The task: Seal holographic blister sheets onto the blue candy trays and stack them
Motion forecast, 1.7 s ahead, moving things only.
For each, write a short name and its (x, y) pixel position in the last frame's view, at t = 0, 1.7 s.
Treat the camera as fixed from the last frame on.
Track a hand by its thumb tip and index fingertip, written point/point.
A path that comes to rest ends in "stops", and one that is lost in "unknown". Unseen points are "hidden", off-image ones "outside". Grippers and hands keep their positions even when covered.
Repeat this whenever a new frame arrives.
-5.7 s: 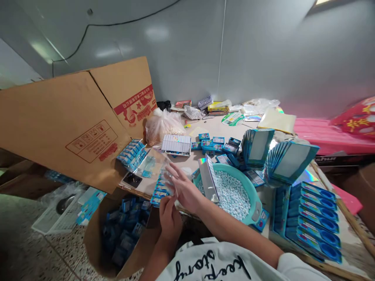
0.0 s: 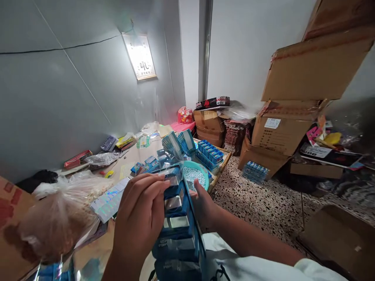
clear plastic blister sheet: (150, 158) (135, 160)
left hand: (164, 187)/(173, 182) (148, 199)/(152, 196)
right hand: (192, 176)/(170, 194) (179, 182)/(158, 186)

